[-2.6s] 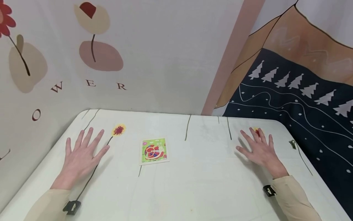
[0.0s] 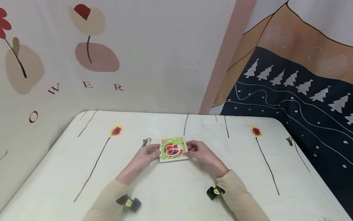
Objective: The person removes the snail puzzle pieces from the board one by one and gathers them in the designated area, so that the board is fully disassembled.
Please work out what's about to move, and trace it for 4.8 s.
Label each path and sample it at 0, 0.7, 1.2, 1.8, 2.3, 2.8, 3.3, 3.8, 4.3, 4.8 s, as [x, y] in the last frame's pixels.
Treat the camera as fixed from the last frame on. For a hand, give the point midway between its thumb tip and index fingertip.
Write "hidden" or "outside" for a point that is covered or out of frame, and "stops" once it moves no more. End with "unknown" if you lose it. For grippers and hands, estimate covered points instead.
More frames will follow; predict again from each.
wooden snail puzzle board: [173, 149] [181, 158] stops
green puzzle piece with pink flower: [165, 142] [173, 149] stops
green puzzle edge piece with red tab: [172, 142] [181, 149] stops
green puzzle corner piece: [180, 141] [189, 149] stops
green and white puzzle piece with red spot: [180, 148] [190, 157] stops
left hand: [154, 149] [162, 159] [164, 159] [167, 163] stops
right hand: [182, 149] [191, 158] [191, 155] [184, 153] [174, 150] [168, 149] [168, 148] [169, 148] stops

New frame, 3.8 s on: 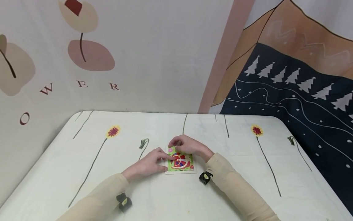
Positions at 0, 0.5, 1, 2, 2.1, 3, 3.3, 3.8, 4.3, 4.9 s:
green puzzle piece with pink flower: [172, 150] [172, 150] [172, 150] [186, 143] [188, 143] [203, 140] [206, 139] stops
right hand: [168, 149] [168, 148] [168, 147] [183, 139] [185, 139] [200, 137] [202, 135] [204, 134] [204, 134] [195, 138]

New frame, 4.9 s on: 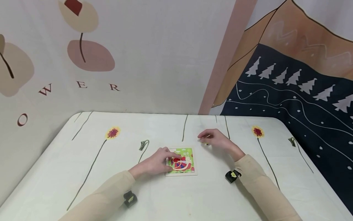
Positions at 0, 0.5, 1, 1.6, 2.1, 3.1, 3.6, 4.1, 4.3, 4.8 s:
green puzzle edge piece with red tab: [180, 152] [180, 152] [180, 152] [179, 152] [179, 151] [183, 150] [191, 147] [200, 143] [204, 142] [213, 141]
right hand: [196, 139] [184, 145] [177, 150] [173, 152] [174, 153] [177, 147] [186, 143] [196, 140] [200, 139] [210, 137]

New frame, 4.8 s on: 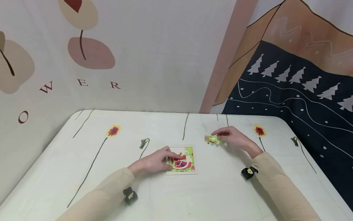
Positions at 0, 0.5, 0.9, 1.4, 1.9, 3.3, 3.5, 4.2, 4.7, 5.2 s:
left hand: [172, 165] [173, 164] [173, 165] [172, 164] [173, 164] [177, 163] [180, 164] stops
right hand: [210, 136] [212, 136] [211, 136] [212, 136] [213, 137] [203, 140] [200, 141] [186, 148] [183, 152] [183, 152]

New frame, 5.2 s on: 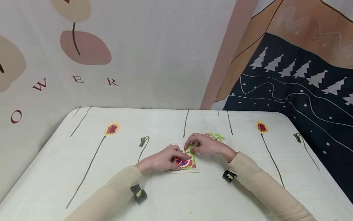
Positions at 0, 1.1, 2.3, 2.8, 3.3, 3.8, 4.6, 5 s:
green puzzle corner piece: [191, 149] [197, 145] [224, 140] [229, 141] [228, 140] stops
right hand: [184, 150] [191, 140] [220, 135] [225, 136] stops

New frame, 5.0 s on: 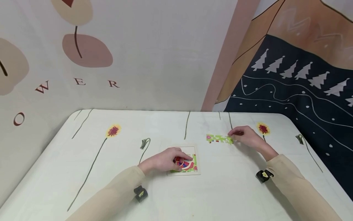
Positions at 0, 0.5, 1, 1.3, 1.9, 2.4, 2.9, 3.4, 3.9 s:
right hand: [225, 136] [217, 141] [206, 147] [199, 150] [191, 155] [191, 156] [191, 156] [192, 152] [200, 153]

